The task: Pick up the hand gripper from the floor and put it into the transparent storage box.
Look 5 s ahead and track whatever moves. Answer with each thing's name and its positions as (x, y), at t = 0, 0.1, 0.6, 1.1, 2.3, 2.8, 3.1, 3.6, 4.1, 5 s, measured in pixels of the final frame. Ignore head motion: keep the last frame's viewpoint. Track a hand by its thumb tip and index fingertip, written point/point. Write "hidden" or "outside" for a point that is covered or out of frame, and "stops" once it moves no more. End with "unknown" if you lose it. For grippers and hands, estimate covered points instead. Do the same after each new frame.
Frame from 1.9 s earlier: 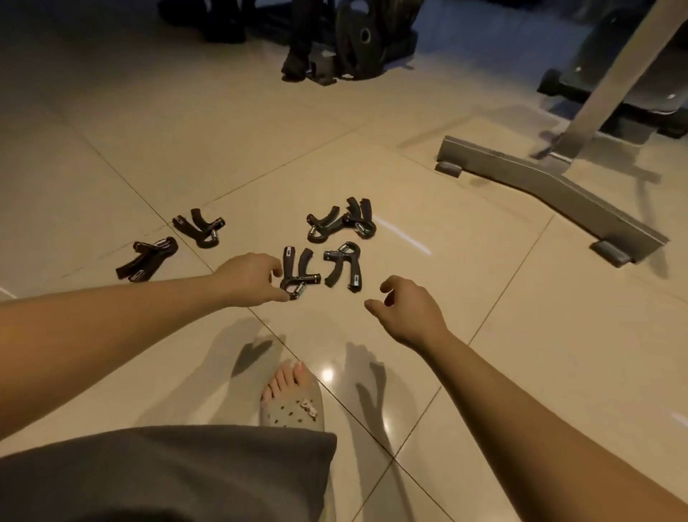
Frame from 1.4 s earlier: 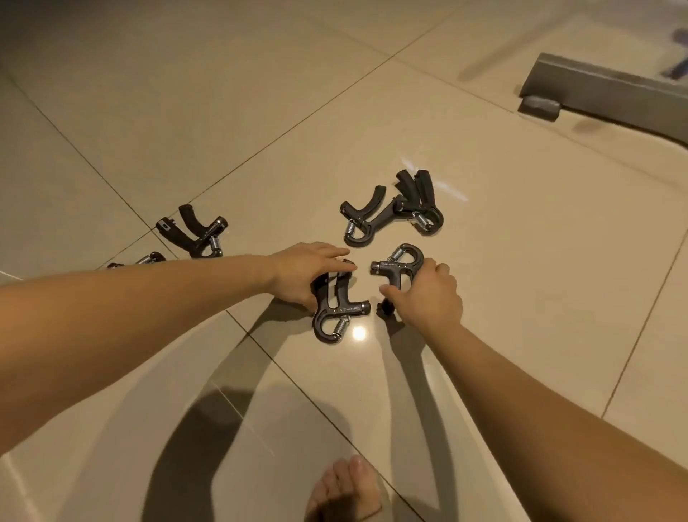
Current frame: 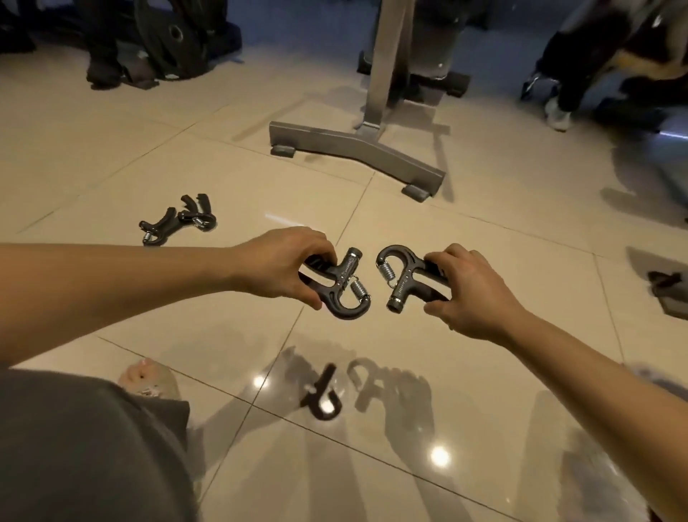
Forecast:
dark gray hand gripper: (337, 285) (387, 307) (660, 433) outside (653, 434) (670, 450) outside outside outside outside
dark gray hand gripper: (409, 278) (466, 299) outside outside (664, 486) outside outside stops
left hand: (324, 306)/(331, 267) (372, 327)/(381, 287) (652, 467)/(638, 407) outside (651, 458)/(642, 413) (674, 478)/(657, 428) outside/(685, 402) outside outside outside
right hand: (425, 300)/(424, 260) (479, 322)/(474, 276) outside outside (665, 513)/(657, 456) (676, 488)/(670, 449) outside outside outside outside

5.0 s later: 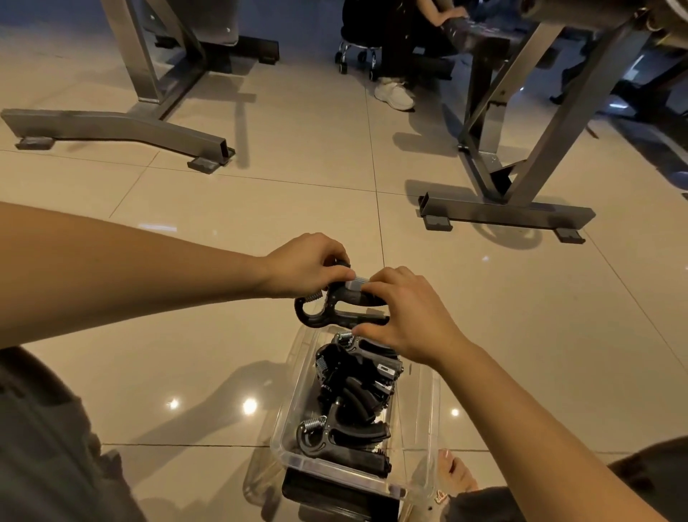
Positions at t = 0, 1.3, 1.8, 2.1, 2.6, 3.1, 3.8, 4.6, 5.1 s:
dark gray hand gripper: (339, 303) (362, 339) (362, 338) (363, 349) stops
left hand: (354, 270)/(349, 273) (314, 354)/(332, 287) (313, 355)/(330, 292) (293, 356)/(320, 300) (163, 326)/(189, 288) outside outside outside outside
right hand: (352, 325)/(356, 285) (374, 357)/(380, 338) (380, 347)/(385, 324) (375, 321)/(379, 309) (240, 295)/(261, 283) outside outside outside outside

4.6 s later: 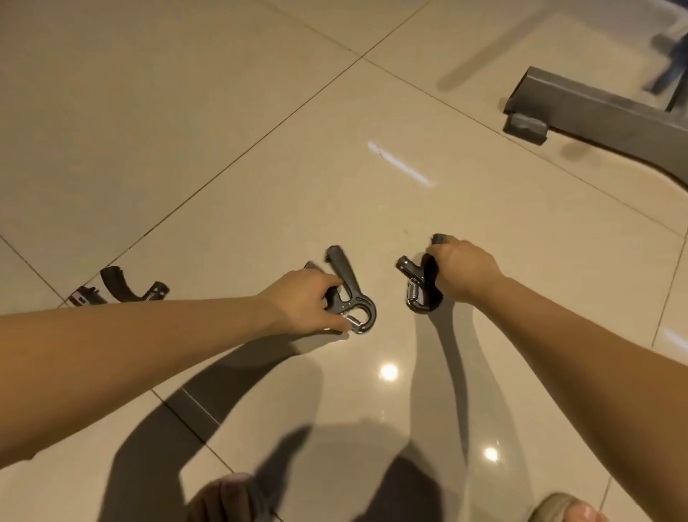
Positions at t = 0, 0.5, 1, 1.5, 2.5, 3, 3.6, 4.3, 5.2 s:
dark gray hand gripper: (346, 295) (345, 316) (410, 354) hidden hidden hidden hidden hidden hidden
dark gray hand gripper: (423, 281) (441, 313) (556, 383) hidden hidden outside outside outside outside
left hand: (349, 326)/(332, 303) (322, 332)/(322, 294) (367, 397)/(371, 327) unknown
right hand: (444, 273)/(434, 265) (453, 330)/(458, 304) (567, 432)/(609, 414) unknown

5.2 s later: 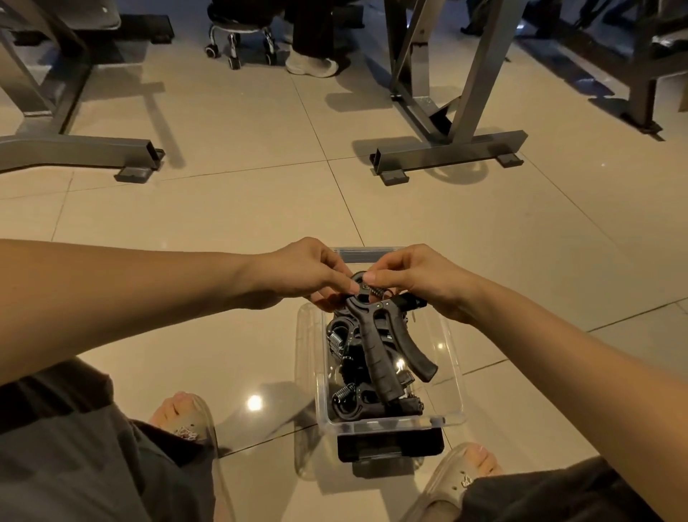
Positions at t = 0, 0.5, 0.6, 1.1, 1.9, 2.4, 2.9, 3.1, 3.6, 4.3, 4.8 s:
dark gray hand gripper: (380, 320) (360, 291) (360, 296) (375, 370) (365, 383) (364, 389) stops
left hand: (357, 290)/(351, 291) (321, 285)/(320, 282) (322, 296)/(322, 292) (323, 394)/(319, 317) (325, 397)/(321, 323) (298, 414)/(320, 335) outside outside unknown
right hand: (365, 278)/(364, 282) (366, 327)/(390, 290) (370, 331)/(387, 292) (403, 395)/(398, 366) (391, 401)/(383, 372) (368, 387)/(373, 365) (71, 403)/(102, 359) outside outside outside outside

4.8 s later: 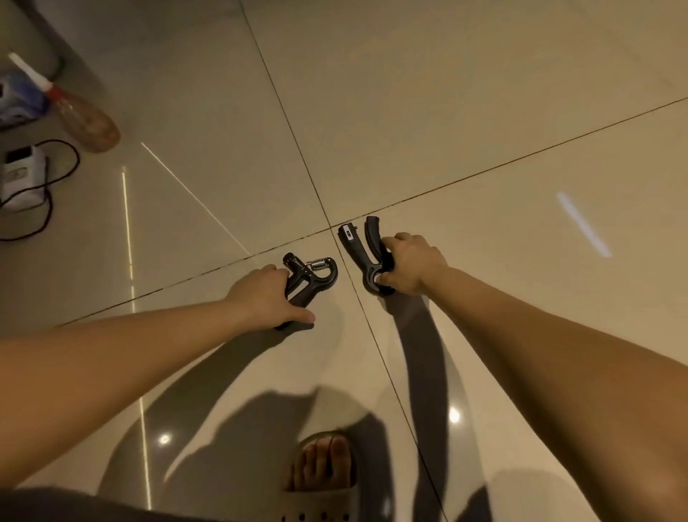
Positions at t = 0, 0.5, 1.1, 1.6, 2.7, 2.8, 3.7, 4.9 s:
dark gray hand gripper: (305, 282) (295, 288) (341, 297) outside hidden hidden hidden hidden
dark gray hand gripper: (370, 258) (358, 293) (436, 365) outside hidden hidden hidden hidden
left hand: (317, 319)/(289, 294) (301, 322)/(278, 296) (340, 330)/(324, 295) outside unknown
right hand: (378, 277)/(385, 247) (378, 280)/(346, 252) (446, 373)/(461, 345) outside unknown

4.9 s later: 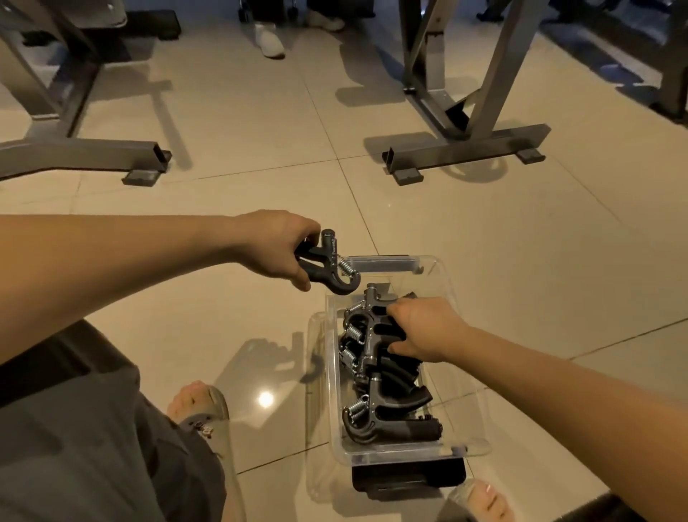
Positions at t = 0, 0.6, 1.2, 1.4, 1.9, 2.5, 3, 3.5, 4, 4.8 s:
dark gray hand gripper: (327, 266) (326, 268) (344, 269) (377, 262) (393, 318) (387, 289) (391, 331) (397, 374) (382, 410) (377, 406)
left hand: (314, 283)/(311, 250) (312, 286)/(308, 253) (333, 292)/(327, 259) (375, 293)/(361, 255) (381, 300)/(385, 293) (383, 281)/(360, 287) (396, 299)/(375, 294) (397, 317)/(388, 322) (372, 353)/(390, 311) (360, 357)/(385, 326)
right hand: (386, 343)/(394, 319) (379, 343)/(389, 318) (397, 276)/(402, 278) (403, 259)/(397, 268) (412, 273)/(402, 271) (373, 323)/(393, 297) (412, 308)/(406, 292) (422, 401)/(415, 356) (407, 433)/(398, 390) (392, 427)/(397, 392)

